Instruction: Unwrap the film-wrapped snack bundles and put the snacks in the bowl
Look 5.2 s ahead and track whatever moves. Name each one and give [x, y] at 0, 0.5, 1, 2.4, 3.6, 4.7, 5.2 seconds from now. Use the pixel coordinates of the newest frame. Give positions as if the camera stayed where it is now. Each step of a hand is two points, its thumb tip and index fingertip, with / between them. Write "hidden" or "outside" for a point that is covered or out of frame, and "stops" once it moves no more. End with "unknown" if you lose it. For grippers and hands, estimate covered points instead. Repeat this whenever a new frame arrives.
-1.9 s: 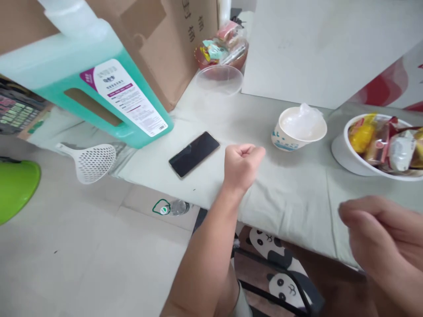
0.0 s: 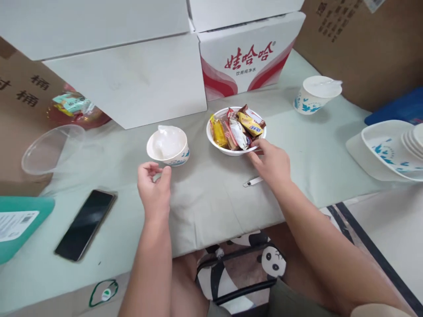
white bowl of snacks: [236, 131] [300, 124] [301, 111] [305, 64] stops
paper cup stuffed with plastic film: [169, 148] hidden hidden [339, 115] [314, 86] stops
right hand: [250, 153]/[250, 149] [312, 144]/[311, 141] [331, 125]/[338, 118] [365, 123]/[369, 115] [360, 121]/[355, 114] [161, 182]/[170, 170] [73, 119]/[84, 131]

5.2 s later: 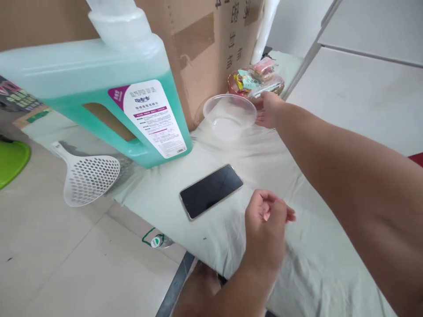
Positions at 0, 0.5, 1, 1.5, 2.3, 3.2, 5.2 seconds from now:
pink scalloped snack bowl: [255, 85] [255, 81] [258, 57] [269, 91] [371, 250] [382, 241] [375, 216]
film-wrapped white snack bundle: [268, 87] [268, 87] [274, 63] [288, 98] [385, 244] [395, 236] [383, 208]
left hand: [282, 197]/[279, 204] [271, 188]/[272, 198] [270, 191]/[272, 202] [237, 186]/[242, 196] [332, 208]/[322, 211] [335, 214]/[324, 203] unknown
right hand: [257, 88]/[251, 101] [260, 91]/[250, 97] [266, 75]/[259, 81] [302, 124]/[287, 137] outside/[399, 301] outside/[397, 289] unknown

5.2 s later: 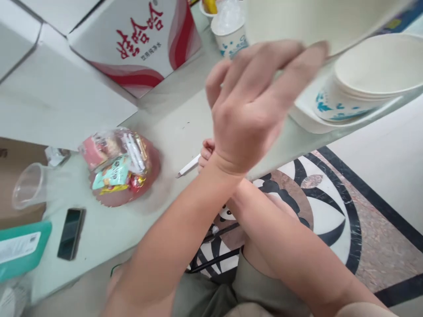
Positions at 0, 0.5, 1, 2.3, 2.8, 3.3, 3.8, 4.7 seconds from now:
pink scalloped snack bowl: [122, 169] [122, 169] [127, 168] [121, 162] [121, 162] [121, 160] [106, 150] [106, 150]
empty paper cup with blue print: [324, 19] [163, 121] [164, 125] stops
film-wrapped white snack bundle: [135, 152] [135, 152] [135, 152] [135, 152] [124, 146] [115, 149] [145, 184] [144, 195]
left hand: [283, 53]/[320, 48] [164, 147]/[160, 132] [108, 203]/[101, 196] [105, 196]/[93, 189] [102, 195]/[94, 190] [125, 195]/[113, 197] [87, 200]/[92, 183] unknown

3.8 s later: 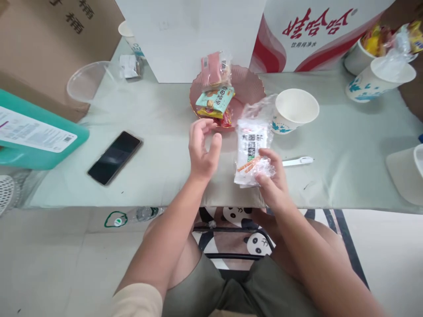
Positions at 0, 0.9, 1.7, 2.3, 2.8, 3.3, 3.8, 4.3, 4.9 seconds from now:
white utility knife: [295, 162] [295, 162] [288, 151] [249, 170] [249, 173] [244, 174] [245, 175] [293, 155] [312, 163]
film-wrapped white snack bundle: [252, 151] [233, 160] [231, 157] [237, 158] [235, 154] [225, 148] [219, 145] [225, 152] [239, 162]
right hand: [254, 173]/[255, 152] [237, 176]/[242, 156] [284, 162]/[284, 161] [247, 174]/[249, 180] [245, 180]/[252, 194] [242, 184]/[249, 195] [242, 187]/[249, 196] [292, 162]/[291, 159] [258, 179]/[259, 166]

